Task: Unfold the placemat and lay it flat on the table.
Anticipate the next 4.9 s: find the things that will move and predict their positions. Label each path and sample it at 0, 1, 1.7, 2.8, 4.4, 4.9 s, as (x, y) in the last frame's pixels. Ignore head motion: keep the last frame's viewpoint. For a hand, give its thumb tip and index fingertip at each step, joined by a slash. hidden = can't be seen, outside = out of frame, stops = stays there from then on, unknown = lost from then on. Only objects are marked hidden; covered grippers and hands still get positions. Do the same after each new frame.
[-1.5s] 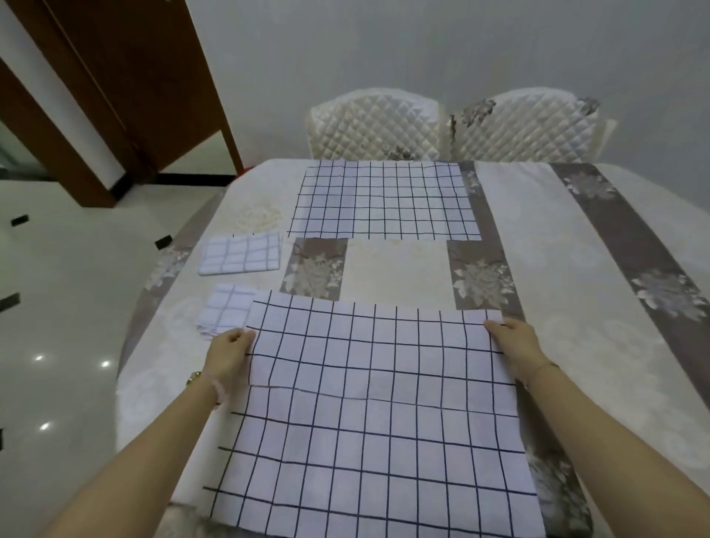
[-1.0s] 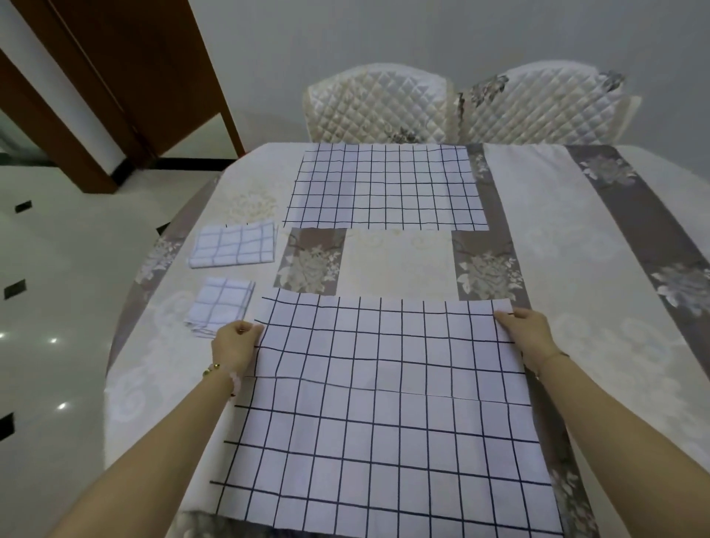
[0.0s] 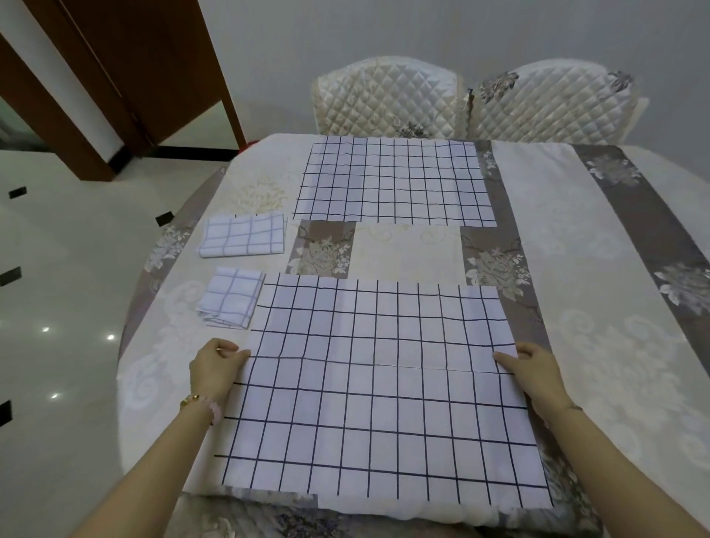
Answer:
white placemat with black grid: (374, 368) (373, 368) (372, 368) (372, 371) (299, 341) (299, 341)
left hand: (249, 350)/(238, 350) (308, 401)/(303, 380) (311, 397)/(308, 379) (303, 406)/(303, 369) outside unknown
right hand: (494, 352)/(499, 354) (390, 344)/(383, 318) (373, 332)/(370, 308) (480, 445)/(474, 420) (201, 517)/(190, 527) unknown

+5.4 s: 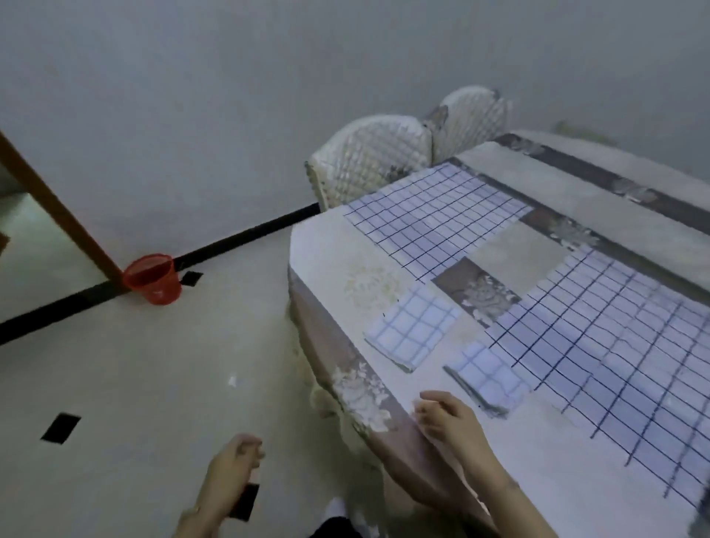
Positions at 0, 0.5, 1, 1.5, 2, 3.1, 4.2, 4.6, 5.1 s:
white placemat with black grid: (413, 328) (413, 328) (428, 328) (446, 341) (454, 357) (422, 400) (410, 365) (417, 348) (405, 361)

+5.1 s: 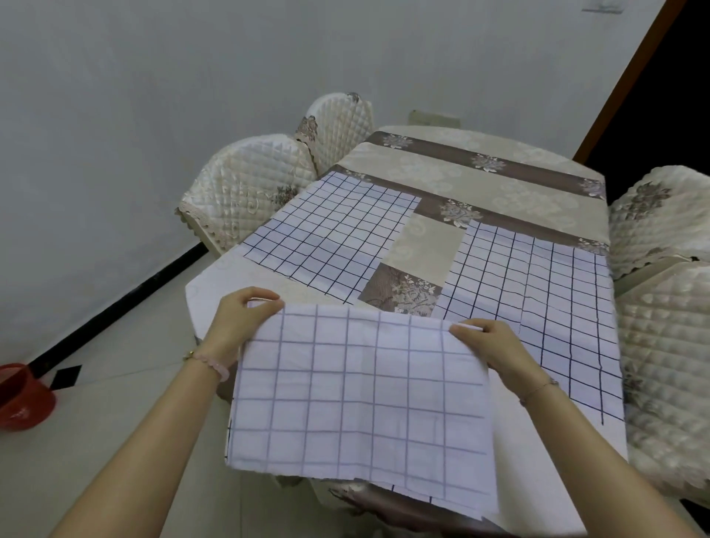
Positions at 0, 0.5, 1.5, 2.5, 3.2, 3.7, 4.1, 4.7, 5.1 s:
white placemat with black grid: (364, 399) (370, 409) (361, 409) (408, 341) (566, 457) outside outside outside outside
left hand: (282, 302)/(279, 298) (358, 414)/(358, 417) (437, 472)/(434, 425) (321, 259)/(305, 280) (444, 324)/(424, 347) outside outside outside outside
right hand: (450, 329)/(446, 334) (461, 360)/(460, 365) (441, 437)/(431, 441) (562, 348)/(542, 337) outside outside unknown

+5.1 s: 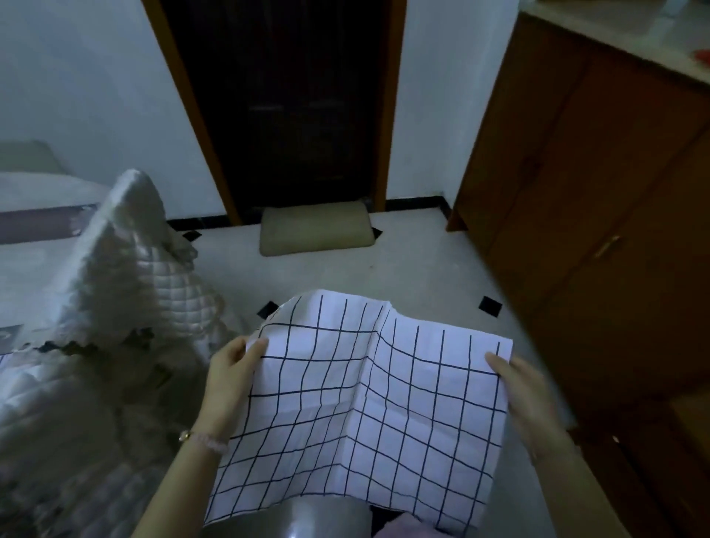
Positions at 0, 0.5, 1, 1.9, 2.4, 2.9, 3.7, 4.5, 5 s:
white placemat with black grid: (361, 405) (289, 236) (172, 142) (39, 209) (26, 249) (26, 251) (6, 254) (8, 249) (5, 255)
left hand: (267, 338)/(267, 354) (204, 217)/(208, 233) (97, 115)/(106, 127) outside outside outside outside (30, 258)/(26, 266) (7, 267)/(14, 289)
right hand: (488, 355)/(477, 352) (357, 187)/(352, 187) (219, 100)/(213, 100) (7, 154)/(9, 159) outside/(5, 189) (51, 187)/(50, 190) (58, 194)/(51, 193) (21, 228)/(25, 246) outside

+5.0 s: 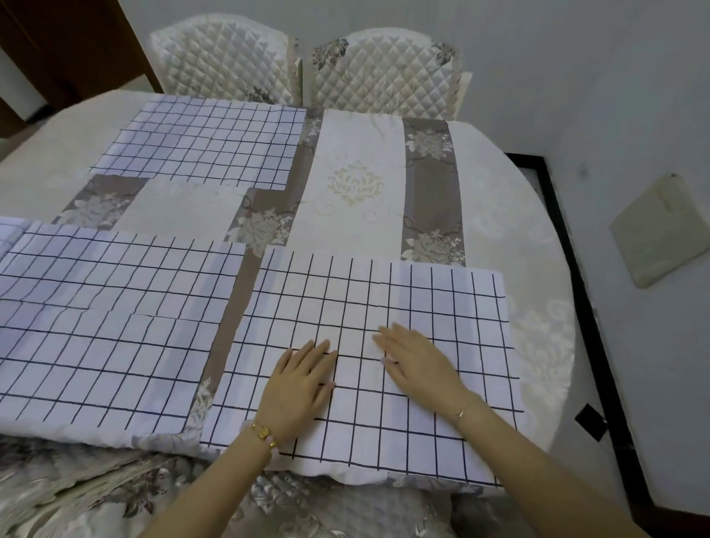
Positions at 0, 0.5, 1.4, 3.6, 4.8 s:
left hand: (331, 373)/(329, 364) (327, 342)/(331, 325) (339, 386)/(339, 331) unknown
right hand: (383, 349)/(378, 336) (391, 290)/(390, 269) (405, 400)/(408, 347) unknown

